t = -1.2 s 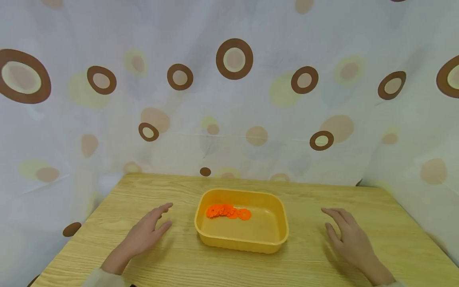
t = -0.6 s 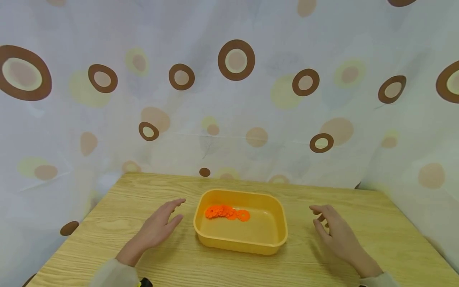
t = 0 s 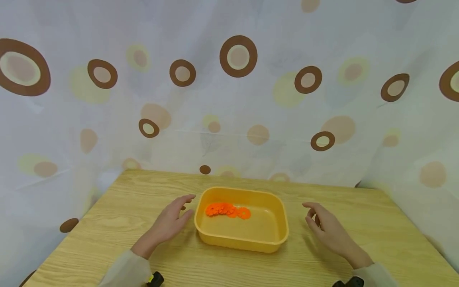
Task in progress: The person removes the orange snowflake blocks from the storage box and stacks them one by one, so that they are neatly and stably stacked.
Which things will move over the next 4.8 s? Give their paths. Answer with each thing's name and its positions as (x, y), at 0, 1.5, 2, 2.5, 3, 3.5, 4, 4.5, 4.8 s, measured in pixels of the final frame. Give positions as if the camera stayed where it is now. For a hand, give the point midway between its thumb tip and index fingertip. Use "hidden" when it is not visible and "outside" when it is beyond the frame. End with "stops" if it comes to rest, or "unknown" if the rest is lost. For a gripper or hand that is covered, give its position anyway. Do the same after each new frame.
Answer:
left hand: (201, 200) (214, 199) (213, 199) (215, 202) stops
right hand: (306, 208) (283, 196) (273, 194) (268, 194) (263, 196) (256, 202) (251, 205) (249, 207) (249, 208)

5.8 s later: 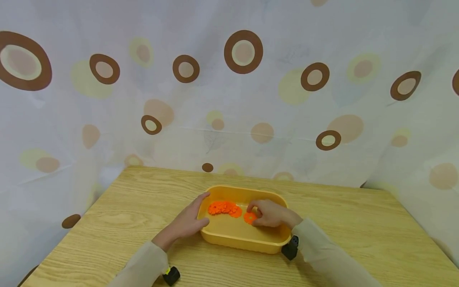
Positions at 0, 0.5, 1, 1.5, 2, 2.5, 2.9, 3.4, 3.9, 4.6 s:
orange snowflake block: (250, 218) (252, 220) (255, 219) (253, 217) (253, 208) (263, 200) (273, 196) (288, 197) (298, 202) (310, 215)
right hand: (255, 214) (256, 217) (259, 220) (259, 219) (257, 211) (263, 204) (273, 200) (286, 198) (299, 204) (316, 218)

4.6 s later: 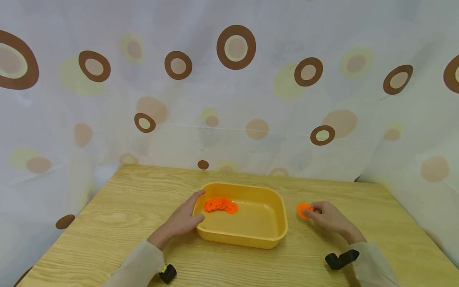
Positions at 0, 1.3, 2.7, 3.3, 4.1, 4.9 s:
right hand: (310, 213) (305, 212) (300, 197) (289, 189) (276, 184) (256, 183)

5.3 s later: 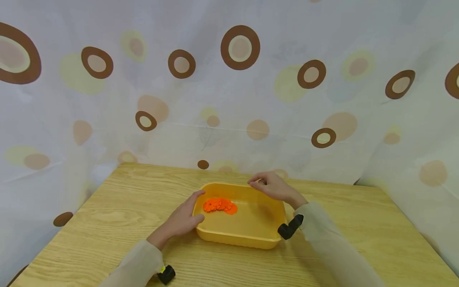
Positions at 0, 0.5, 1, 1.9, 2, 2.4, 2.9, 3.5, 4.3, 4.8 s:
orange snowflake block: (229, 206) (229, 206) (229, 206) (229, 206) (229, 206) (230, 208) (232, 210) (234, 214) (237, 208) (238, 205)
right hand: (254, 183) (244, 185) (240, 190) (237, 204) (237, 205) (236, 205) (239, 207) (242, 212) (246, 205) (245, 202)

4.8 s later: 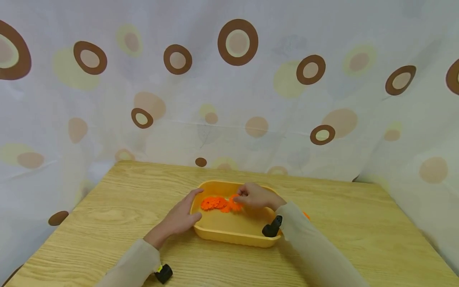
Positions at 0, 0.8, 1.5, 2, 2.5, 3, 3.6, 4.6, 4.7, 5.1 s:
orange snowflake block: (236, 203) (239, 193) (259, 188) (268, 192) (280, 194) (292, 198) (299, 206) (302, 216) stops
right hand: (244, 200) (245, 191) (264, 187) (272, 190) (283, 192) (296, 196) (301, 203) (304, 212) stops

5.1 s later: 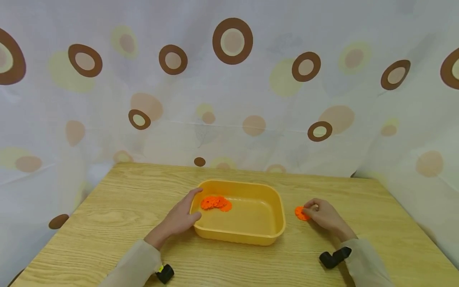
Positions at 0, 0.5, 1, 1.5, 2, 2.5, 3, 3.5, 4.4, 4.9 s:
right hand: (306, 207) (306, 208) (305, 209) (304, 208) (303, 207) (304, 200) (302, 196) (293, 190) (282, 183) (271, 180)

